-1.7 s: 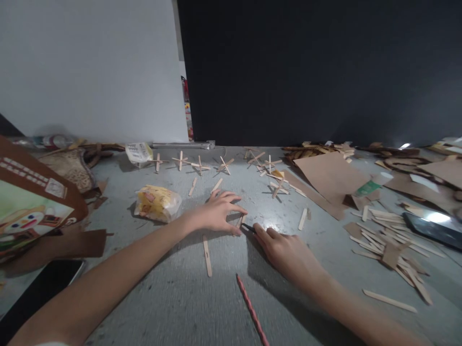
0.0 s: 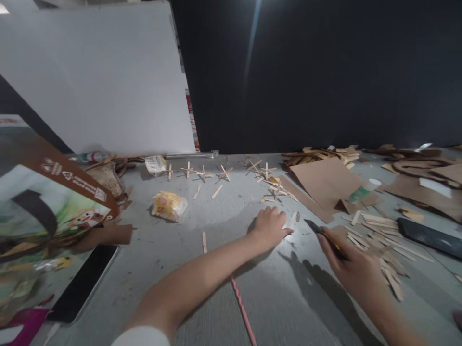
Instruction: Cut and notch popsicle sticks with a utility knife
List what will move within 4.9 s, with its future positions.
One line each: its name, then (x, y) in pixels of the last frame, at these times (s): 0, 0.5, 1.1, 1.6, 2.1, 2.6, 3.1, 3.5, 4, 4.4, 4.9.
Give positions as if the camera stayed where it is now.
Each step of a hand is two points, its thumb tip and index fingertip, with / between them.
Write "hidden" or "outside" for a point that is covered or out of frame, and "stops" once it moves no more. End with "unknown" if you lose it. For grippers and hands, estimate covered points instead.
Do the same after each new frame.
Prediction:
yellow utility knife: (328, 241) (323, 243) (311, 241) (297, 245) (313, 253) stops
pink pencil: (243, 310) (243, 310) (243, 310) (243, 310) (243, 310) (251, 284) (273, 255) (277, 237) (274, 238) stops
wooden popsicle stick: (292, 221) (283, 229) (273, 229) (230, 244) (245, 235) (238, 229) (236, 237) (239, 235) (241, 242) (241, 242) (239, 236)
pencil-marked popsicle stick: (204, 242) (204, 242) (204, 242) (204, 242) (204, 242) (204, 242) (204, 242) (204, 242) (205, 257) (203, 248) (201, 224)
left hand: (289, 230)/(282, 223) (271, 228)/(273, 227) (260, 226)/(263, 230) (218, 227)/(226, 235) (232, 235)/(245, 230) (241, 245)/(248, 234) (244, 262)/(247, 251) (241, 251)/(247, 251) (214, 245)/(214, 238) (204, 242)/(201, 234) (239, 241)/(236, 224)
right hand: (319, 239)/(316, 230) (316, 240)/(310, 233) (303, 238)/(299, 237) (293, 244)/(287, 235) (254, 293)/(250, 293) (267, 313)/(246, 301) (268, 251)/(268, 249) (256, 219)/(254, 230) (255, 222)/(249, 228) stops

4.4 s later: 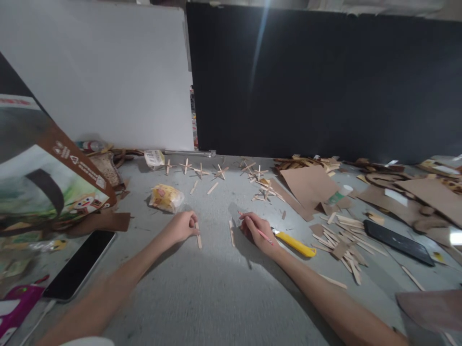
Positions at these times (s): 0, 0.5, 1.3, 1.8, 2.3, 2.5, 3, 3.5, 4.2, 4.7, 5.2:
pink pencil: (260, 232) (259, 231) (263, 225) (248, 231) (246, 234) (245, 233) (252, 229) (249, 229) (277, 221) (341, 245) (334, 234)
wooden popsicle stick: (232, 234) (231, 228) (226, 222) (230, 223) (230, 222) (231, 221) (231, 224) (234, 219) (269, 208) stops
pencil-marked popsicle stick: (199, 235) (198, 216) stops
left hand: (198, 234)/(196, 226) (231, 233)/(228, 218) (233, 234)/(231, 217) (232, 237)/(230, 202) (231, 235)/(232, 205) (232, 235)/(232, 207) (231, 235)/(234, 228) (230, 229)/(233, 232) (220, 218)/(228, 218) (220, 218)/(228, 219) (221, 221)/(228, 224)
right hand: (245, 217)/(239, 222) (246, 217)/(240, 224) (253, 212)/(250, 212) (238, 232)/(233, 233) (236, 233)/(232, 235) (236, 233)/(232, 236) (241, 226)/(240, 233) (240, 228)/(236, 232) (271, 222)/(268, 222) (325, 242)/(325, 244) (328, 232)/(329, 235)

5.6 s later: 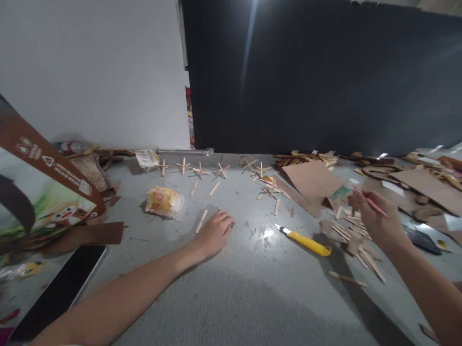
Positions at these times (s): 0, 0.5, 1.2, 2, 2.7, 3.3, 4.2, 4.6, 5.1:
pink pencil: (371, 203) (256, 222) (256, 215) (269, 223) (271, 225) (272, 226) (266, 226) (266, 227) (273, 215)
short popsicle stick: (352, 194) (241, 220) (244, 221) (234, 222) stops
thin popsicle stick: (352, 194) (241, 220) (244, 212) (246, 207) (245, 209) (245, 209) (244, 208) (246, 207) (248, 207)
left hand: (228, 225)/(235, 229) (224, 222)/(232, 213) (235, 236)/(243, 224) (235, 231)/(236, 219) (235, 233)/(237, 214) stops
right hand: (350, 191)/(347, 203) (240, 221)/(247, 228) (248, 215)/(244, 216) (253, 210)/(244, 214) (249, 213)/(241, 216) (249, 211)/(240, 215) (246, 214)/(244, 214) (246, 215)/(241, 215) (251, 206)/(245, 210)

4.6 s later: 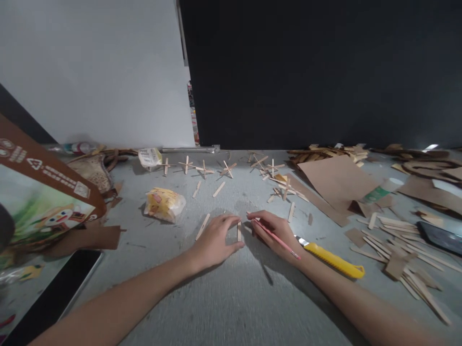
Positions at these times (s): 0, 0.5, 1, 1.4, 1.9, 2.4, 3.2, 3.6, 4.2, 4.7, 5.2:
pink pencil: (276, 237) (284, 223) (275, 234) (273, 236) stops
left hand: (241, 244)/(242, 222) (241, 244)/(242, 222) (242, 244)/(242, 222) (242, 244)/(242, 221) (243, 245)/(242, 222) (243, 244)/(242, 222) (241, 242)/(244, 223) (242, 245)/(244, 223) (242, 245)/(244, 223) (232, 237)/(244, 222) (239, 242)/(244, 223)
right hand: (251, 222)/(247, 221) (258, 211)/(252, 215) (253, 228)/(251, 231) (252, 232)/(247, 235) (251, 232)/(245, 234) (250, 234)/(247, 239) (250, 233)/(248, 238) (249, 233)/(251, 240) (249, 235)/(251, 240) (249, 234)/(252, 240) (248, 239)/(252, 242)

